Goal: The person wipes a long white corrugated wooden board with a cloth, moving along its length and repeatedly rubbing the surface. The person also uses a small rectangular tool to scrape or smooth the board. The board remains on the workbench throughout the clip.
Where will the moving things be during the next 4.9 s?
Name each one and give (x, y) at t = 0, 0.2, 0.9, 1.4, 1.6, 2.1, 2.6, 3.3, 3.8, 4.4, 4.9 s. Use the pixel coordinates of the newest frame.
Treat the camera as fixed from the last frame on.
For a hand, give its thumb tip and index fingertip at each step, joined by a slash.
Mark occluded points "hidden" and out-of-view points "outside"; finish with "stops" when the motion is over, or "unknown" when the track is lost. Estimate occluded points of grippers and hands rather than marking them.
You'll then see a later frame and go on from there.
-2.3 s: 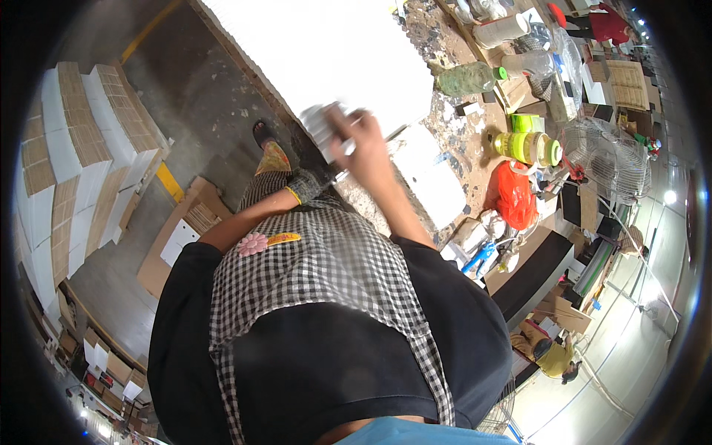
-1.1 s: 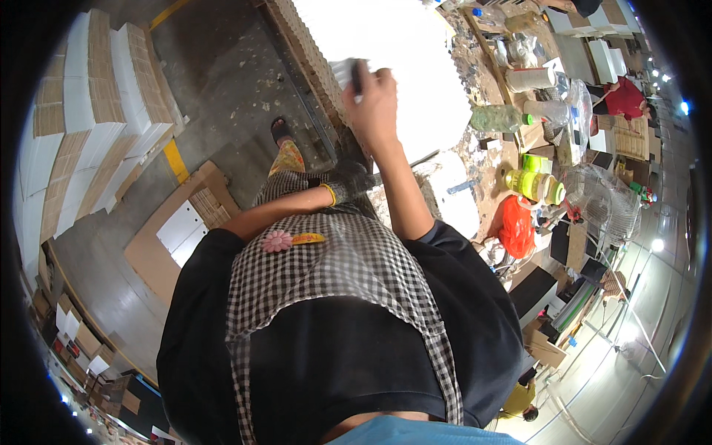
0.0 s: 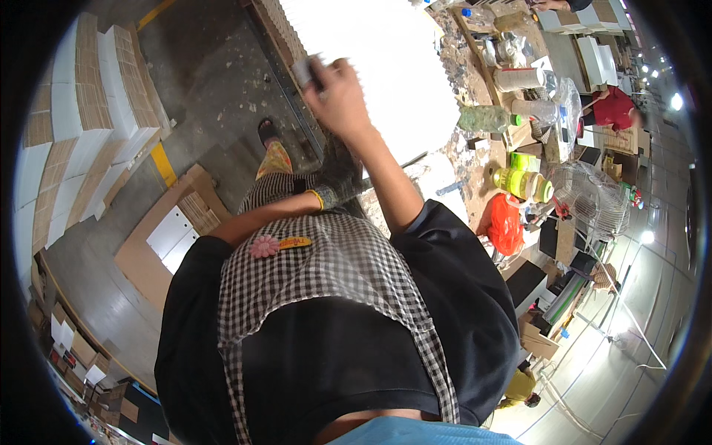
small dark rectangular sanding block: (309, 73) (366, 50) (283, 59) (384, 28) (310, 45) (369, 27) (402, 21) (272, 49) (302, 11) (268, 14) outside
left hand: (369, 187)/(349, 143) (360, 172)/(342, 140) (363, 190)/(350, 157) (359, 196)/(351, 181) (354, 192)/(353, 182) (347, 195)/(340, 184) (348, 190)/(338, 189) (291, 162)/(295, 143) (232, 128)/(237, 111) (216, 59)/(215, 44) outside
right hand: (313, 87)/(317, 60) (355, 65)/(368, 45) (292, 84)/(276, 61) (376, 41)/(380, 19) (317, 70)/(302, 50) (372, 44)/(361, 25) (397, 35)/(397, 15) (275, 64)/(272, 39) (295, 25)/(302, 3) (274, 35)/(264, 14) (301, 12)/outside

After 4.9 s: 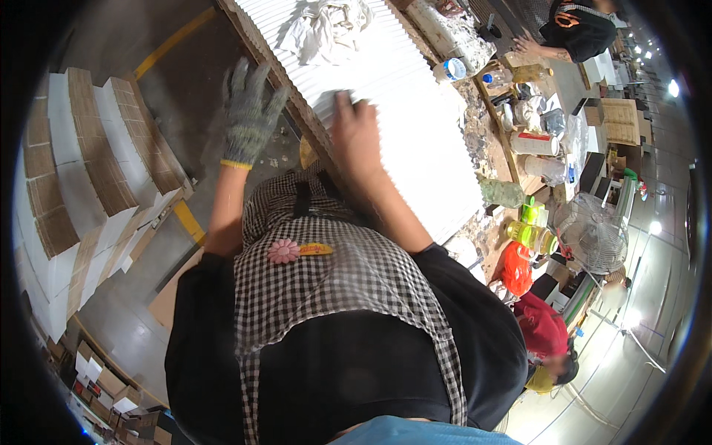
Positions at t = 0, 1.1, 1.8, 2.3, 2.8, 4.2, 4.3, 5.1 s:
small dark rectangular sanding block: (343, 101) (310, 78) (329, 66) (305, 50) (289, 33) (457, 110) stops
white cloth: (328, 29) (263, 140) (308, 163) (322, 174) (326, 172) (308, 160) (303, 156) (266, 90)
left hand: (283, 91)/(269, 62) (269, 158)/(259, 141) (308, 176)/(320, 157) (327, 194)/(332, 168) (332, 188)/(337, 165) (243, 190)/(244, 166) (241, 192)/(241, 167) (198, 138)/(197, 116)
right hand: (338, 118)/(338, 91) (307, 96)/(308, 64) (343, 83)/(316, 64) (304, 69)/(301, 45) (284, 48)/(284, 27) (319, 122)/(300, 99) (303, 124)/(288, 102) (272, 92)/(274, 86)

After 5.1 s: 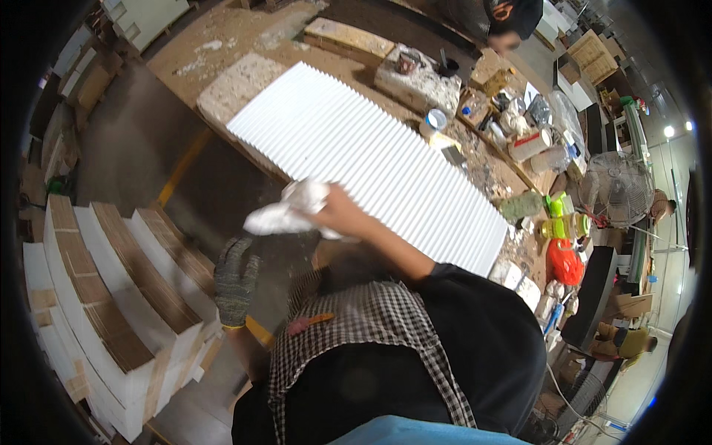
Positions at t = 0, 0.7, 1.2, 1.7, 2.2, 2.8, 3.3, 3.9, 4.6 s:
white cloth: (295, 209) (353, 154) (363, 151) (327, 155) (330, 186) (283, 93) (311, 149) (311, 139) (308, 127)
left hand: (252, 261)/(246, 244) (310, 187)/(318, 168) (291, 135)/(297, 122) (305, 72)/(306, 66) (307, 77)/(306, 69) (305, 76)/(305, 66) (304, 76)/(303, 69) stops
right hand: (301, 211)/(300, 203) (354, 158)/(364, 134) (369, 152)/(376, 132) (322, 169)/(332, 140) (340, 176)/(369, 166) (297, 76)/(348, 45) (299, 124)/(322, 112) (297, 124)/(324, 109) (317, 98)/(355, 93)

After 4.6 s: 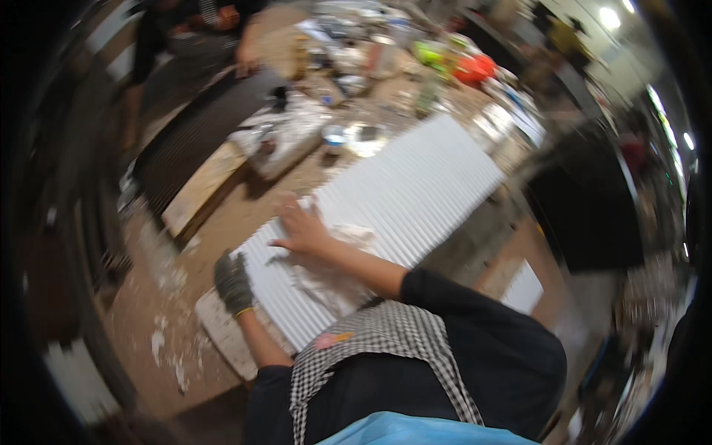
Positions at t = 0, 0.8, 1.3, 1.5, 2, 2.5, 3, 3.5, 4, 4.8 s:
white cloth: (334, 265) (334, 265) (330, 271) (328, 273) (302, 264) (289, 261) (274, 264) stops
right hand: (273, 248)/(278, 206) (301, 266)/(292, 231) (330, 279)/(319, 255) (330, 279)/(315, 258) (299, 257)/(292, 249) (282, 274)/(269, 254) (289, 275)/(273, 255) (286, 279)/(285, 251) stops

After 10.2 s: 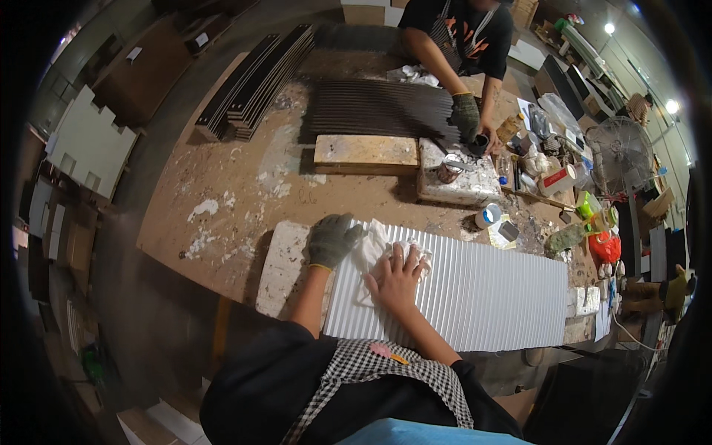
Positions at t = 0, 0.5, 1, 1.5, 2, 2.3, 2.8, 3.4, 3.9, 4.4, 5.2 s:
white cloth: (386, 256) (388, 256) (387, 256) (386, 256) (384, 256) (381, 257) (380, 255) (379, 253) (381, 264) (385, 271) (385, 271)

